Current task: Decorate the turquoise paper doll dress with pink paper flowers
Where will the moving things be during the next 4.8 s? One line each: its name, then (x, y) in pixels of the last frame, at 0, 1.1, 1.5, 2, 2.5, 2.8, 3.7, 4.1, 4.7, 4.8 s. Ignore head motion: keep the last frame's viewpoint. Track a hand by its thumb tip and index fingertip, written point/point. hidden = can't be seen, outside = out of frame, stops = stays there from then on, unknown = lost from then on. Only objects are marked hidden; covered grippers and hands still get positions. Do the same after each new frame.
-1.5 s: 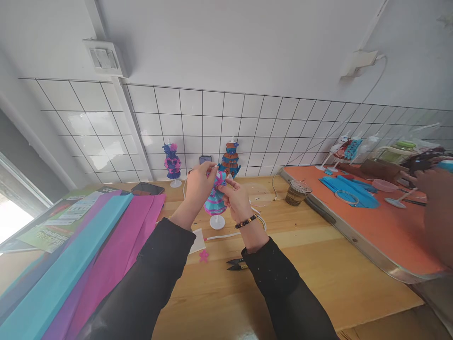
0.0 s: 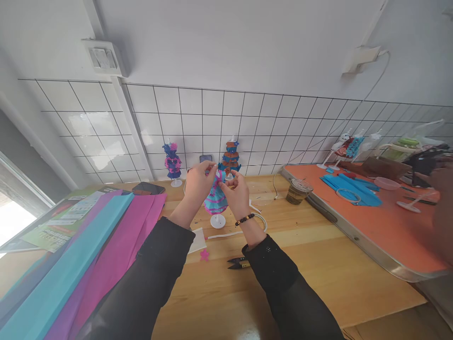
right hand: (221, 182)/(231, 170) (224, 185)/(232, 168) (223, 186)/(231, 169) (221, 179)/(233, 163) (224, 179)/(234, 165) (240, 183)/(239, 182) (225, 217)/(213, 204) (225, 217)/(213, 205) (234, 187)/(228, 179) (230, 176)/(226, 171)

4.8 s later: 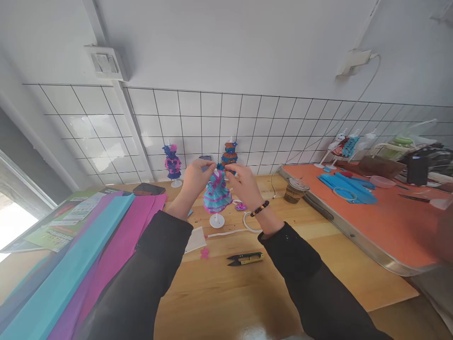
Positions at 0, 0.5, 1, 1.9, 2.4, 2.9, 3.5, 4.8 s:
turquoise paper doll dress on stand: (217, 195) (216, 195) (214, 182) (210, 179) stops
large pink paper sheet: (126, 246) (126, 246) (126, 246) (126, 246) (126, 246) (126, 246) (126, 246) (93, 267)
left hand: (215, 165)/(216, 166) (209, 165)/(212, 160) (181, 227)/(184, 225) (179, 234)/(184, 230) (179, 231)/(180, 239) unknown
right hand: (229, 175)/(224, 170) (215, 168)/(215, 172) (214, 157)/(215, 161) (209, 158)/(213, 158) (228, 171)/(232, 167) (231, 225)/(231, 238) (253, 261)/(248, 254) (204, 241)/(202, 237)

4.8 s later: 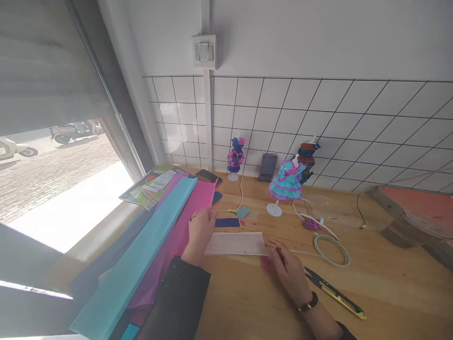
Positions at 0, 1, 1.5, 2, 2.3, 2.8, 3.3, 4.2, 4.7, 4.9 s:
large pink paper sheet: (179, 236) (193, 228) (194, 235) (196, 242) (191, 257) (191, 257) (191, 257) (192, 252) (196, 235) (196, 234)
folded turquoise paper sheet: (142, 253) (142, 253) (142, 253) (142, 253) (131, 260) (139, 212) (147, 217) (147, 242) stops
left hand: (211, 213)/(209, 214) (179, 207)/(181, 207) unknown
right hand: (273, 250)/(267, 243) (272, 251)/(267, 244) (272, 250)/(267, 246) (273, 250)/(268, 245) (273, 250)/(267, 246) (273, 251)/(268, 246) (272, 250)/(268, 246) (276, 250)/(280, 266) (272, 249)/(268, 245) (274, 249)/(269, 249)

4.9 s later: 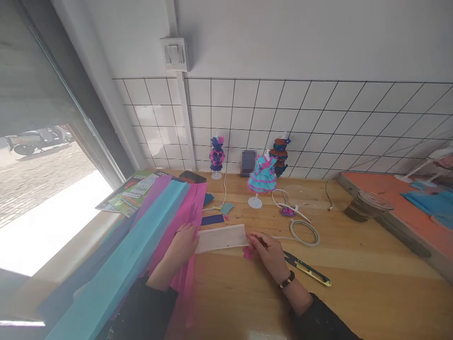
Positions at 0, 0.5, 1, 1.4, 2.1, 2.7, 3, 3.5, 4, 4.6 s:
left hand: (197, 235)/(200, 230) (191, 237)/(200, 237) (195, 234)/(197, 237) (196, 233)/(196, 236) (214, 233)/(214, 229) (237, 239)/(243, 224) stops
right hand: (253, 238)/(249, 240) (258, 237)/(260, 256) (257, 236)/(261, 256) (263, 237)/(267, 258) (266, 235)/(260, 252) (257, 238)/(253, 236) (256, 248)/(249, 235) (256, 250)/(247, 237) (258, 249)/(248, 235) (253, 255)/(244, 240)

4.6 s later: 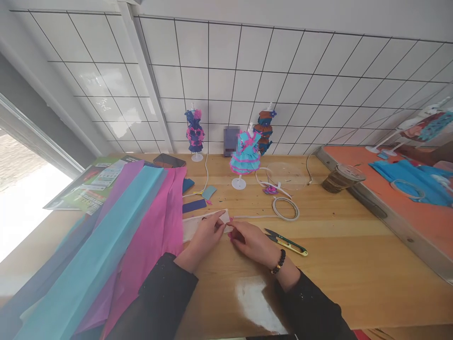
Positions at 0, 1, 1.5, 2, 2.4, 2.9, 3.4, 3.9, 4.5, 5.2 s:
left hand: (222, 226)/(227, 212) (222, 226)/(229, 214) (223, 226)/(229, 216) (224, 225)/(229, 213) (228, 234)/(234, 215) (226, 241)/(239, 216) (222, 233)/(233, 214) (221, 234)/(234, 218) (221, 233)/(234, 219) (228, 237)/(237, 215)
right hand: (236, 239)/(226, 226) (238, 237)/(226, 223) (238, 237)/(227, 224) (237, 232)/(233, 222) (236, 230)/(236, 220) (238, 227)/(238, 217) (236, 242)/(230, 232) (237, 239)/(231, 228) (239, 239)/(231, 228) (238, 232)/(235, 222)

